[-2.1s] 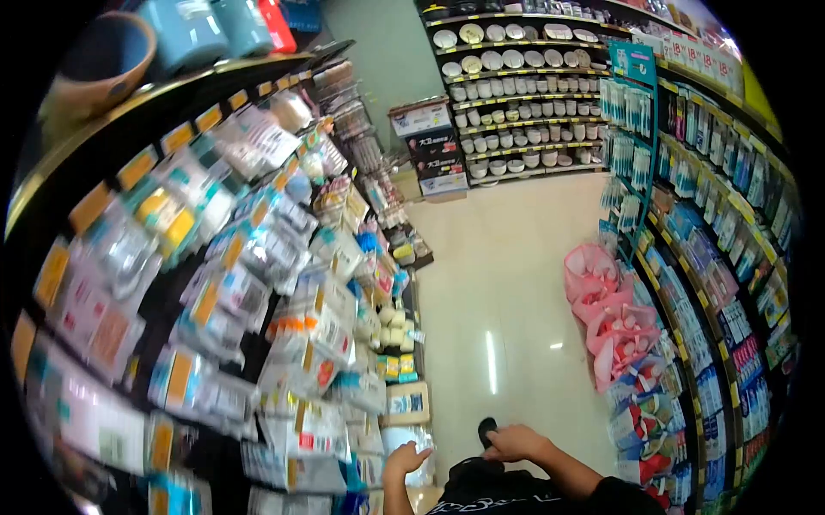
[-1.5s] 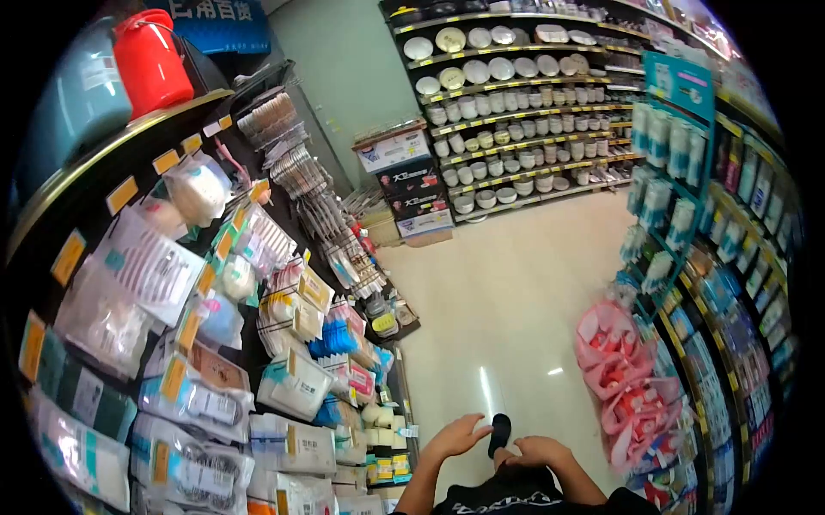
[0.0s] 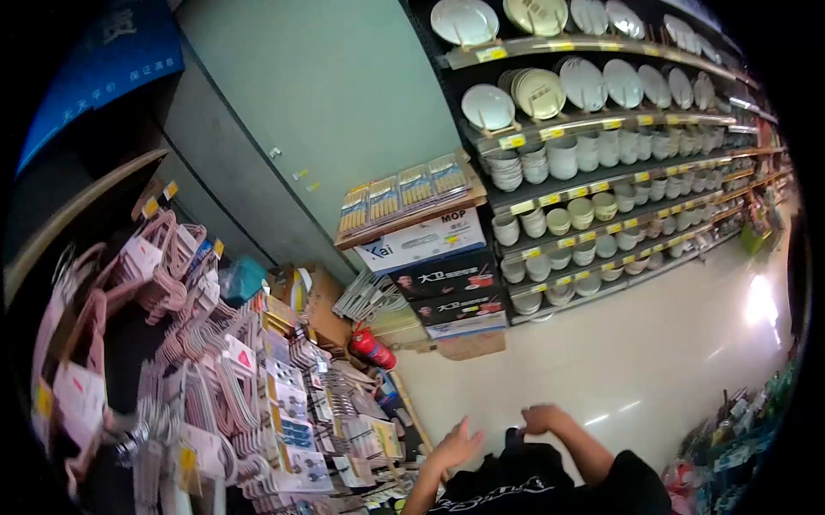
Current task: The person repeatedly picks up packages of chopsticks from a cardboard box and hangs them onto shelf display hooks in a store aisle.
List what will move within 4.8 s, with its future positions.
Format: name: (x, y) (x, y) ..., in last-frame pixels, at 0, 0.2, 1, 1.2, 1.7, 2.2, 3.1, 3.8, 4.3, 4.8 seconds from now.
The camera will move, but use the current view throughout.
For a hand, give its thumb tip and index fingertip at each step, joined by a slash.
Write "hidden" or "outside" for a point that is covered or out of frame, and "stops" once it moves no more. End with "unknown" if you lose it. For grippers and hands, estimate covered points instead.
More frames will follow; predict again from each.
bamboo chopstick pack with blue label: (447, 178) (447, 178) (446, 172) (447, 169) (463, 196) (529, 445) hidden hidden hidden hidden
left hand: (479, 436)/(461, 423) (442, 366)/(421, 362) (452, 203)/(445, 205) (450, 200)/(447, 204) (484, 226)/(482, 226) (579, 416)/(570, 438) unknown
right hand: (515, 435)/(528, 418) (483, 334)/(489, 315) (463, 185)/(473, 180) (467, 181)/(471, 181) (505, 208)/(495, 205) (568, 384)/(549, 386) unknown

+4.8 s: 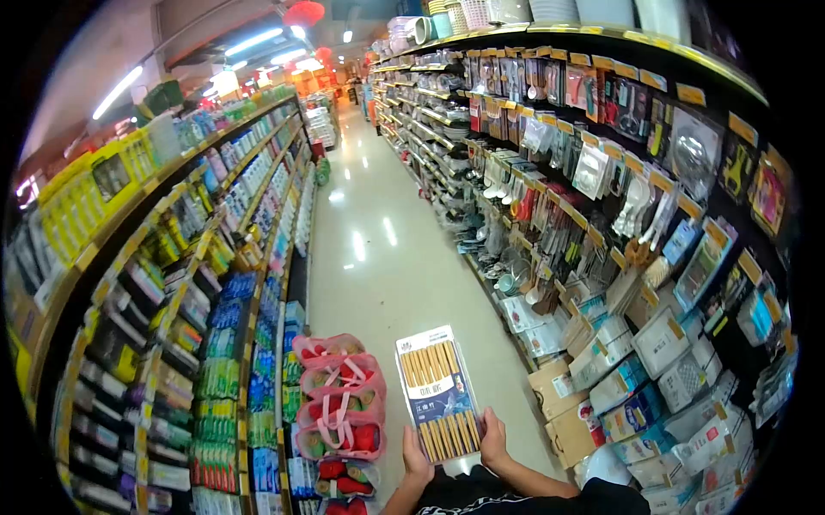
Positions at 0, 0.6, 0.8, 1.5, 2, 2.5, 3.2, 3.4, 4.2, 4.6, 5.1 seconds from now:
bamboo chopstick pack with blue label: (438, 394) (437, 224) (434, 182) (467, 142) (499, 123) (503, 124) (506, 126) (510, 126) (508, 110) stops
left hand: (407, 426)/(432, 417) (413, 261)/(429, 266) (409, 229)/(424, 232) (460, 168)/(461, 172) (493, 142)/(495, 142) (495, 142)/(499, 144) (494, 141)/(500, 144) (500, 140)/(504, 143) (492, 125)/(493, 125) (480, 127)/(481, 127) (481, 130)/(485, 130)
right hand: (487, 413)/(474, 425) (472, 263)/(460, 270) (466, 217)/(458, 224) (475, 170)/(474, 175) (502, 149)/(503, 154) (502, 145)/(507, 148) (503, 145)/(509, 148) (508, 148)/(510, 149) (497, 132)/(504, 132) (484, 130)/(489, 131) (487, 139)/(494, 140)

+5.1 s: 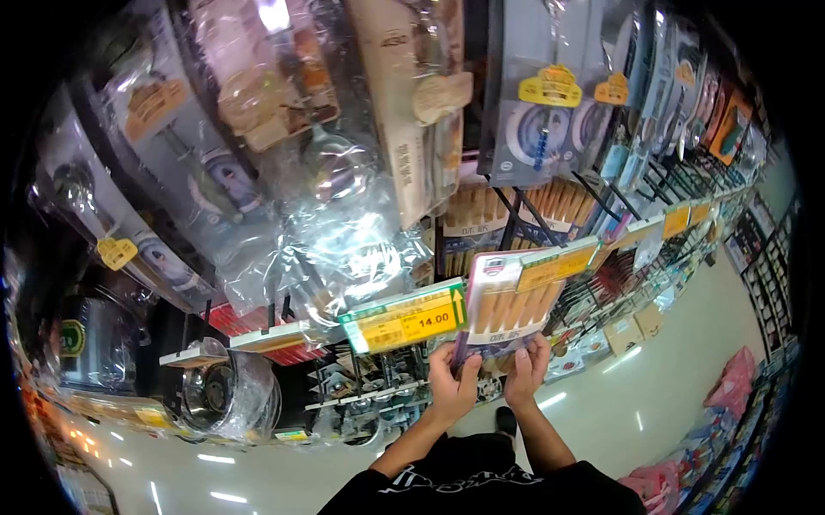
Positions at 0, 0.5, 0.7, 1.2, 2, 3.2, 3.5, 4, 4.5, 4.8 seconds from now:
pink-edged bamboo chopstick pack: (505, 313) (511, 279) (495, 261) (489, 232) hidden hidden hidden hidden hidden hidden
left hand: (476, 360)/(456, 345) (492, 334)/(475, 320) (478, 295)/(464, 281) (601, 328)/(583, 309) (716, 390)/(710, 394) (756, 278)/(754, 281) (760, 256)/(757, 261) (767, 258)/(765, 260) (769, 245)/(767, 248) (771, 242)/(770, 246)
right hand: (520, 354)/(530, 331) (533, 319)/(539, 301) (516, 291)/(516, 280) (587, 336)/(584, 317) (706, 392)/(705, 389) (748, 277)/(747, 276) (755, 255)/(754, 256) (763, 251)/(762, 252) (765, 244)/(763, 244) (768, 241)/(766, 242)

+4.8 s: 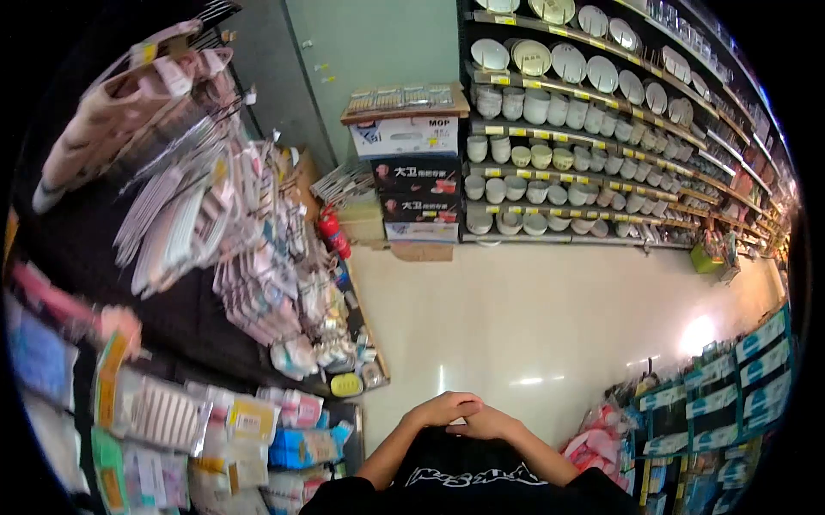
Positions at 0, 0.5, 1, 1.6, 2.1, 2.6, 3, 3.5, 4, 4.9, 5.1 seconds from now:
bamboo chopstick pack with blue label: (415, 97) (415, 97) (415, 97) (416, 96) (422, 97) (418, 121) (422, 237) (412, 485) outside hidden hidden
left hand: (478, 407)/(481, 405) (457, 248)/(455, 237) (424, 172)/(427, 173) (413, 95)/(401, 95) (427, 92)/(422, 96) (456, 114)/(449, 114) (501, 223)/(487, 228) (506, 440)/(490, 460) outside unknown
right hand: (453, 432)/(452, 419) (455, 255)/(452, 237) (434, 151)/(436, 140) (433, 100)/(436, 96) (442, 101)/(442, 97) (438, 124)/(430, 132) (439, 214)/(442, 230) (413, 460)/(421, 473) outside unknown

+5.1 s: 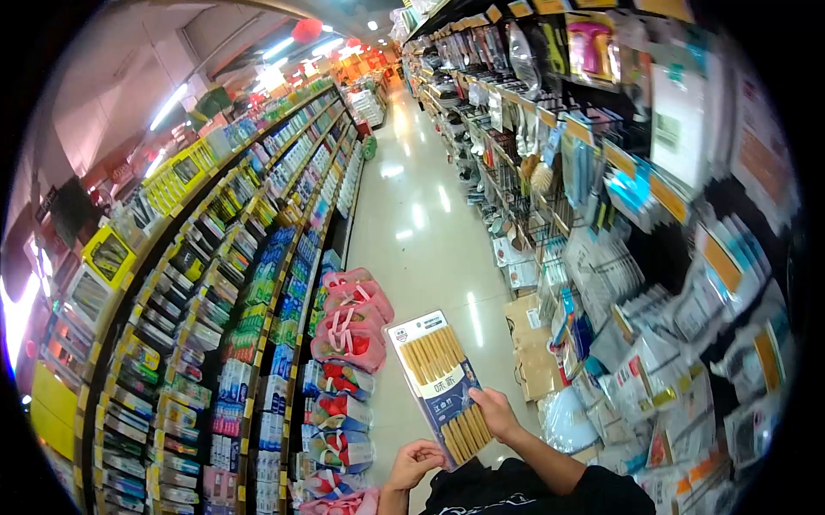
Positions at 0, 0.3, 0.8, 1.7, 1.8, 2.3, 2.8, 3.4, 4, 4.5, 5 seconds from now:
bamboo chopstick pack with blue label: (442, 389) (433, 310) (430, 209) (410, 147) (415, 139) (447, 109) (464, 98) stops
left hand: (438, 459)/(440, 450) (426, 371)/(430, 365) (422, 245)/(424, 243) (404, 170)/(407, 172) (409, 160)/(411, 161) (437, 125)/(440, 123) (457, 108)/(461, 109) stops
right hand: (474, 391)/(470, 405) (462, 320)/(461, 334) (453, 224)/(447, 231) (421, 155)/(423, 161) (425, 146)/(426, 152) (450, 118)/(451, 121) (463, 107)/(467, 108) stops

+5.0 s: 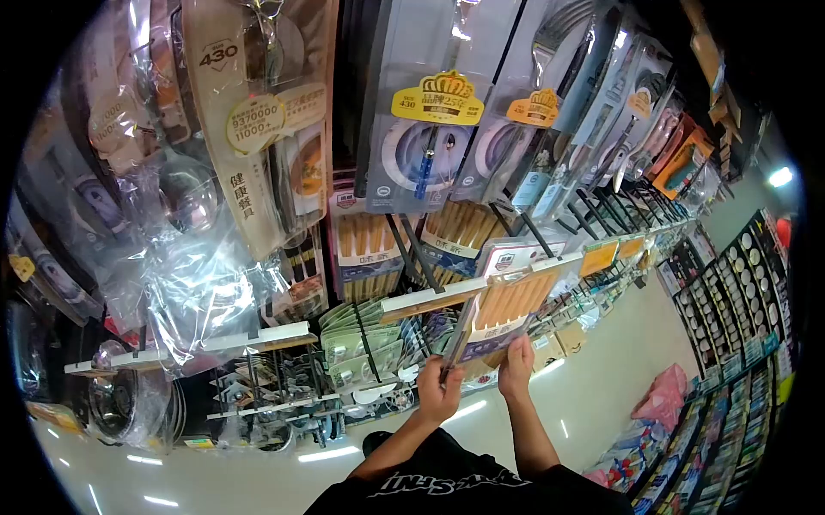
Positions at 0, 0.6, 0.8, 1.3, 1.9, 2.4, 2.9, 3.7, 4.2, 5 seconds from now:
bamboo chopstick pack with blue label: (503, 313) (471, 267) (460, 255) hidden hidden hidden hidden hidden hidden hidden
left hand: (460, 371)/(453, 368) (436, 309)/(417, 297) (457, 325)/(430, 315) (602, 403)/(598, 407) (657, 394)/(650, 402) (625, 391)/(623, 389) (667, 351)/(662, 355) (669, 312)/(666, 315) (677, 303)/(674, 306) (692, 275)/(688, 276)
right hand: (516, 338)/(505, 324) (491, 320)/(499, 302) (513, 349)/(518, 328) (601, 419)/(601, 410) (656, 396)/(654, 396) (675, 366)/(673, 367) (696, 327)/(693, 330) (696, 290)/(694, 293) (706, 278)/(705, 281) (705, 262)/(704, 265)

